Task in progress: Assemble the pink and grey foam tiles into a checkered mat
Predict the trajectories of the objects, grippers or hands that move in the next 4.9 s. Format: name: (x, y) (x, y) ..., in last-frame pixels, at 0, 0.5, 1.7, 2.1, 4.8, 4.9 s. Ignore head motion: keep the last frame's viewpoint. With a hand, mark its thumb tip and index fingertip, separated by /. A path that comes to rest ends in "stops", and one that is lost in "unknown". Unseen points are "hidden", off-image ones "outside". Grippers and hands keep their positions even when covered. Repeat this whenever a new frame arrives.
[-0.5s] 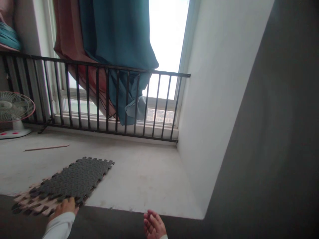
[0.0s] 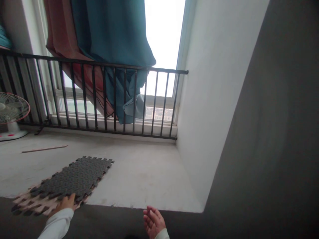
pink foam tile: hidden hidden (67, 186) (67, 186) (69, 184) (81, 184)
grey foam tile: (76, 179) (78, 177) (147, 195) (162, 187) (170, 186) (170, 186)
left hand: (73, 203)/(73, 198) (90, 195)/(87, 199) (125, 223)/(124, 208) (145, 208)/(144, 196) (75, 196)/(78, 197) unknown
right hand: (150, 209)/(149, 208) (150, 210)/(149, 208) (149, 229)/(152, 212) (153, 224)/(154, 212) (183, 205)/(182, 203) (183, 205)/(182, 202)

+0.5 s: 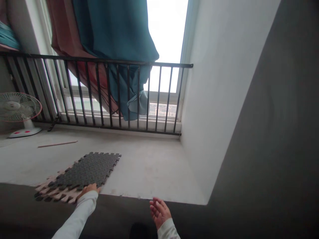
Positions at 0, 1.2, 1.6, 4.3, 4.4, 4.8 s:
pink foam tile: hidden (80, 177) (80, 177) (81, 176) (92, 176) (134, 177)
grey foam tile: (89, 170) (153, 187) (167, 180) (175, 180) stops
left hand: (101, 186)/(98, 189) (133, 211)/(131, 199) (151, 199)/(150, 188) (87, 187)/(90, 188) unknown
right hand: (156, 201)/(155, 199) (155, 218)/(158, 202) (159, 213)/(160, 203) (188, 198)/(186, 195) stops

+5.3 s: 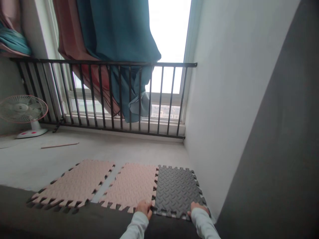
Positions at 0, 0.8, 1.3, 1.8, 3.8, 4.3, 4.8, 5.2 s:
pink foam tile: (77, 182) (77, 182) (77, 182) (77, 182) (77, 182) (77, 182) (79, 178) (141, 169)
left hand: (149, 210)/(152, 204) (152, 209)/(153, 204) (154, 203)/(155, 193) (157, 201)/(156, 191) (159, 176)/(160, 171) (131, 174)/(130, 168) (93, 187)/(93, 190) (159, 181)/(158, 177)

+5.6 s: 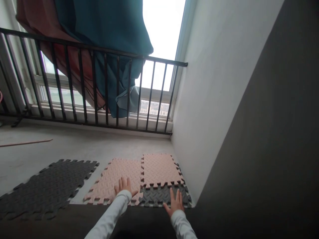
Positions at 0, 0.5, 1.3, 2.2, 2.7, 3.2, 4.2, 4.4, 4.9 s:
pink foam tile: (160, 169) (162, 162) (162, 155) (162, 152) stops
right hand: (165, 205)/(171, 189) (150, 177)/(158, 170) (152, 164)/(158, 159) (152, 160)/(157, 156) (157, 158)/(162, 156) (160, 161)/(169, 159) (145, 165)/(148, 161) (143, 166)/(148, 160) (139, 163)/(145, 158)

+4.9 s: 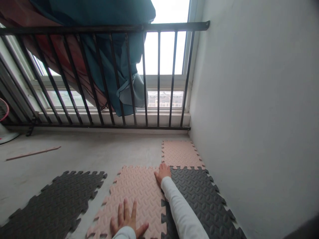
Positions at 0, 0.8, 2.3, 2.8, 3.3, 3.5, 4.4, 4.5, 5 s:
grey foam tile: (59, 202) (59, 202) (59, 202) (59, 202) (102, 167) (130, 155) (147, 153) stops
right hand: (155, 171)/(160, 163) (173, 171)/(176, 166) unknown

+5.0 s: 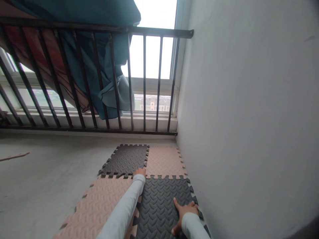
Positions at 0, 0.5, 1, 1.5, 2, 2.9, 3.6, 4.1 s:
left hand: (143, 171)/(144, 172) (144, 174)/(144, 170) (145, 180)/(142, 174) (139, 181)/(136, 176) (128, 176)/(128, 170) (123, 180)/(119, 172) (113, 191)/(107, 178) (114, 199)/(108, 181)
right hand: outside/(175, 197) outside/(175, 197) outside/(175, 197) outside/(175, 196) outside/(175, 196) outside/(174, 196) outside/(175, 195) (152, 175)/(152, 168)

